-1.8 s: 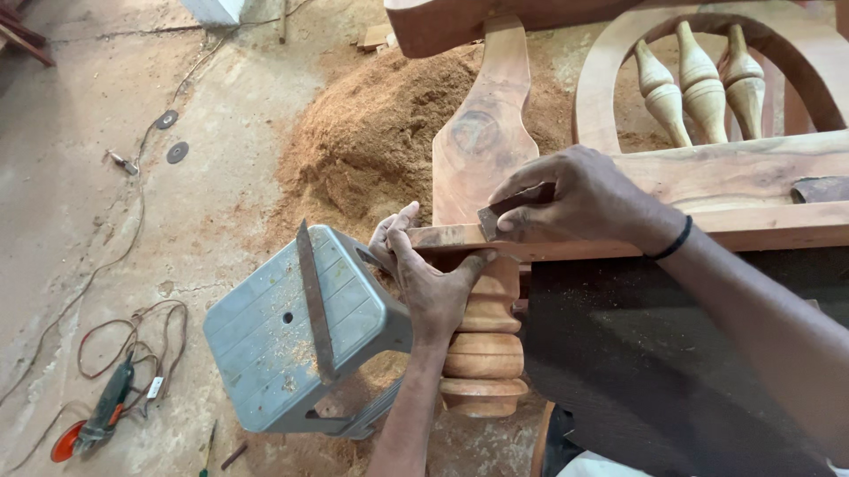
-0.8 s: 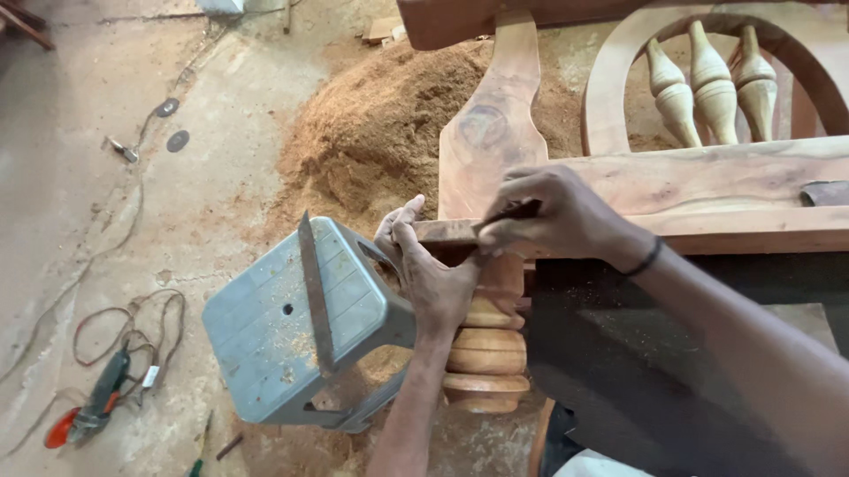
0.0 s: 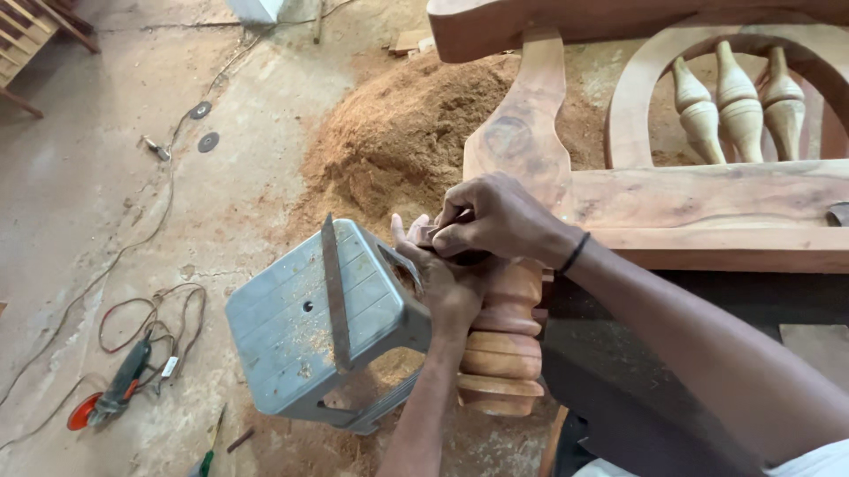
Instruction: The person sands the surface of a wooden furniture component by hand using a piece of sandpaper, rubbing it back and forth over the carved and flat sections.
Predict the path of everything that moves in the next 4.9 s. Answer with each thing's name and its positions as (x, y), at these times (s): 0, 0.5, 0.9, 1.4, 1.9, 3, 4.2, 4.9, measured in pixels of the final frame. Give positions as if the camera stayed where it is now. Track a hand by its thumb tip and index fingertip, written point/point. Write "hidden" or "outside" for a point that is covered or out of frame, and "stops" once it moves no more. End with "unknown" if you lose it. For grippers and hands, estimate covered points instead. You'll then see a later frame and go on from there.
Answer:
small folded brown sandpaper: (454, 223) (416, 228) (419, 229) (420, 226) (425, 223) (422, 221) (472, 220) (611, 190)
left hand: (495, 259)/(404, 222) (425, 242)/(442, 220) (469, 249)/(444, 212) (467, 256)/(444, 223) (497, 258)/(448, 220) (485, 256)/(447, 222) (497, 260)/(472, 244) (527, 248)/(460, 214)
right hand: (441, 241)/(451, 230) (406, 245)/(424, 230) (416, 238)/(437, 226) (410, 235)/(430, 228) (412, 234)/(433, 226) (412, 233)/(431, 226) (459, 236)/(484, 234) (629, 185)/(617, 172)

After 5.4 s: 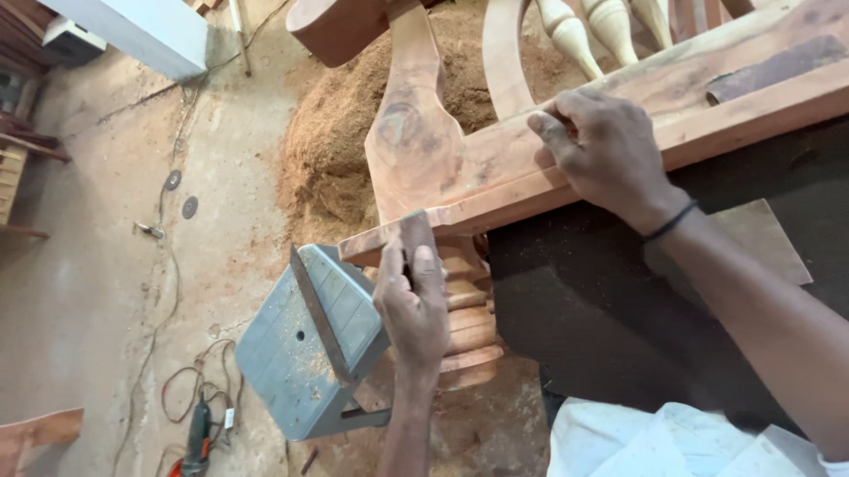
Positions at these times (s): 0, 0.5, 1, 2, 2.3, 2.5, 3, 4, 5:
small folded brown sandpaper: (418, 240) (434, 224) (402, 231) (441, 221) (438, 212) (434, 224) (441, 205) (433, 226) (415, 208)
left hand: (422, 250)/(419, 230) (449, 226)/(430, 200) (392, 258)/(392, 241) (449, 221)/(428, 194) (447, 211)/(421, 185) (444, 222)/(419, 196) (451, 203)/(429, 184) (458, 238)/(441, 217) (439, 218)/(424, 204)
right hand: (531, 119)/(542, 128) (506, 158)/(531, 170) (510, 152)/(534, 163) (523, 149)/(532, 145) (524, 147)/(535, 149) (518, 145)/(529, 146) (525, 141)/(535, 145) (526, 143)/(539, 150) (510, 152)/(528, 156)

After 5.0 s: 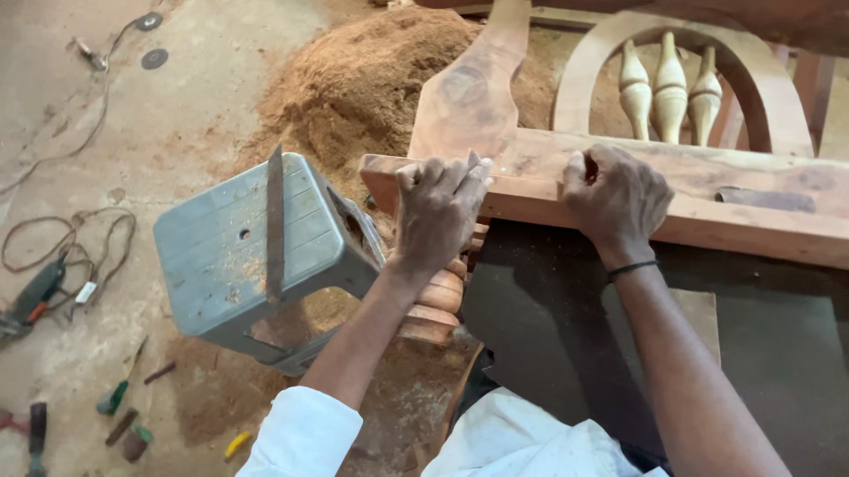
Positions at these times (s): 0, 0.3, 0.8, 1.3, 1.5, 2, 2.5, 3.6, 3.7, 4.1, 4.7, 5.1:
small folded brown sandpaper: (472, 166) (473, 173) (472, 173) (484, 165) (476, 181) (485, 169) (485, 188) (494, 184) (489, 187) (525, 197) (562, 210) (511, 188)
left hand: (489, 186)/(483, 166) (481, 199)/(482, 177) (480, 195)/(479, 179) (495, 184)/(495, 164) (490, 203)/(489, 179) (496, 191)/(494, 171) (491, 212)/(494, 186) (499, 204)/(506, 182) (486, 200)/(507, 180) (531, 207)/(495, 145) (487, 199)/(459, 146) (499, 213)/(466, 178)
right hand: (577, 160)/(588, 172) (586, 155)/(593, 167) (583, 157)/(592, 168) (585, 160)/(594, 168) (588, 158)/(596, 175) (586, 161)/(596, 175) (597, 153)/(605, 171) (610, 149)/(615, 170) (607, 159)/(613, 175) (601, 177)/(595, 173) (557, 224)/(556, 185) (499, 203)/(495, 186)

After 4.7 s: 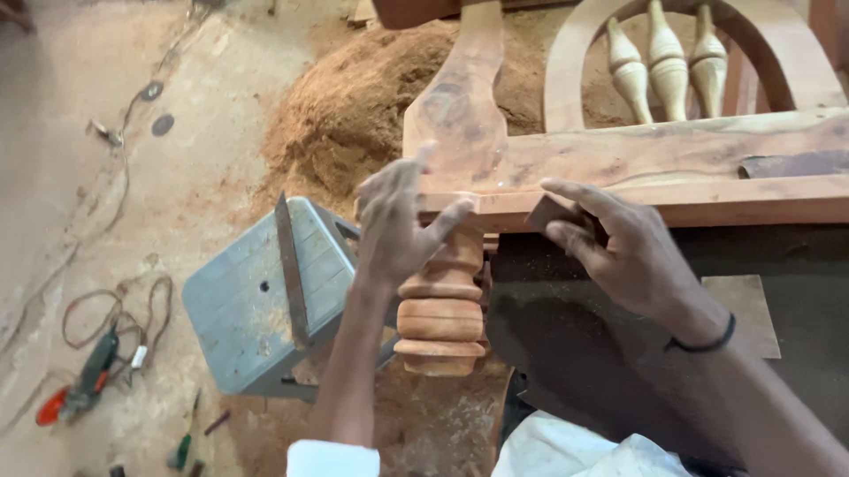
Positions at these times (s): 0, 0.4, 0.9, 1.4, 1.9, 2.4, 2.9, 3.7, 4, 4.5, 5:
small folded brown sandpaper: (556, 216) (502, 197) (464, 208) (492, 180) (456, 208) (478, 196) (496, 186) (490, 185) (494, 187) (473, 195) (483, 190)
left hand: (477, 213)/(442, 163) (492, 225)/(456, 193) (493, 218)/(445, 188) (479, 220)/(426, 196) (475, 208)/(435, 194) (473, 227)/(443, 188) (472, 226)/(441, 186) (467, 233)/(442, 192) (470, 234)/(439, 190) (470, 228)/(444, 186) (473, 230)/(441, 193)
right hand: (552, 231)/(546, 190) (492, 214)/(485, 196) (457, 216)/(466, 200) (476, 204)/(488, 184) (454, 222)/(468, 204) (468, 220)/(477, 206) (485, 210)/(494, 196) (477, 213)/(479, 200) (483, 214)/(483, 203) (464, 217)/(462, 206) (472, 218)/(475, 205)

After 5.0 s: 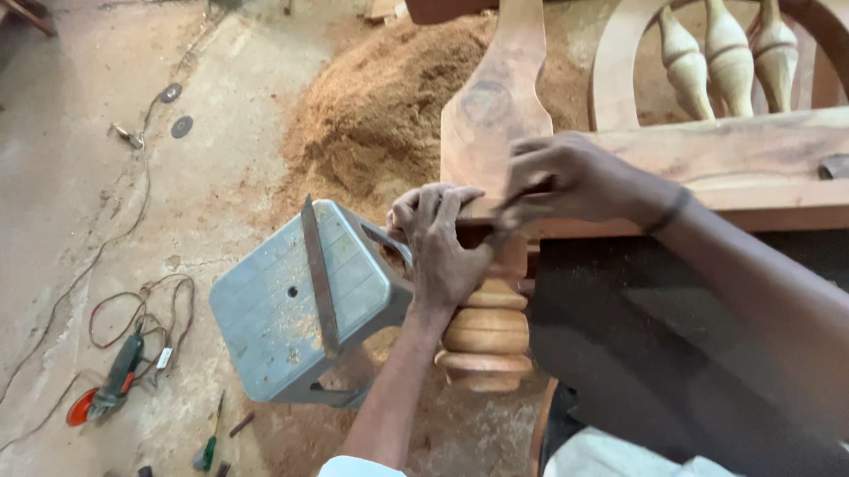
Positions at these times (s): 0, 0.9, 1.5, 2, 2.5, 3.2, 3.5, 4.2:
small folded brown sandpaper: (523, 196) (530, 200) (530, 196) (521, 198) (485, 202) (486, 194) (483, 194) (470, 171)
left hand: (510, 238)/(476, 200) (510, 227)/(475, 196) (506, 234)/(473, 196) (500, 237)/(473, 202) (510, 219)/(472, 193) (514, 222)/(468, 193) (510, 216)/(471, 185) (520, 219)/(450, 162)
right hand: (511, 226)/(514, 212) (513, 227)/(512, 215) (518, 220)/(518, 198) (507, 223)/(516, 206) (473, 220)/(485, 206) (479, 213)/(491, 202) (471, 211)/(487, 200) (456, 169)/(472, 162)

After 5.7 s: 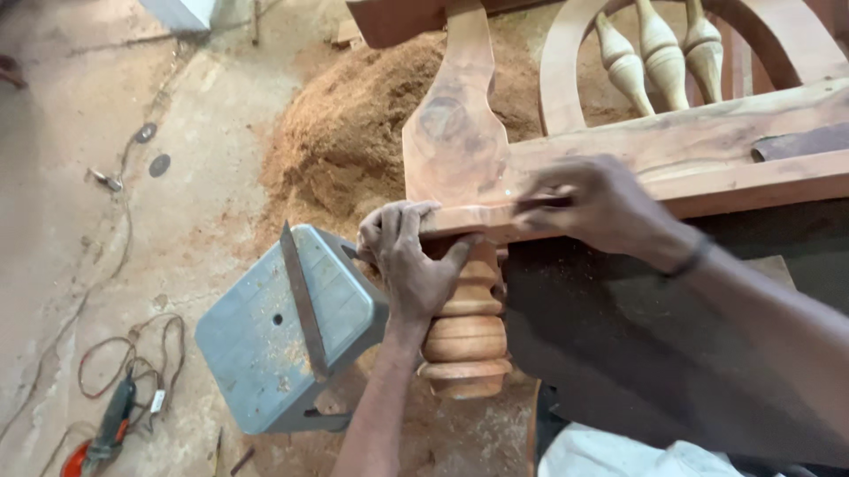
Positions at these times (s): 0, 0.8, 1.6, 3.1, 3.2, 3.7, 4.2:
small folded brown sandpaper: (541, 204) (561, 202) (550, 187) (561, 195) (511, 203) (514, 198) (538, 201)
right hand: (528, 223)/(524, 206) (534, 215)/(534, 198) (522, 209)/(521, 191) (531, 212)/(532, 193) (500, 223)/(499, 204) (498, 219)/(500, 200) (519, 225)/(519, 207)

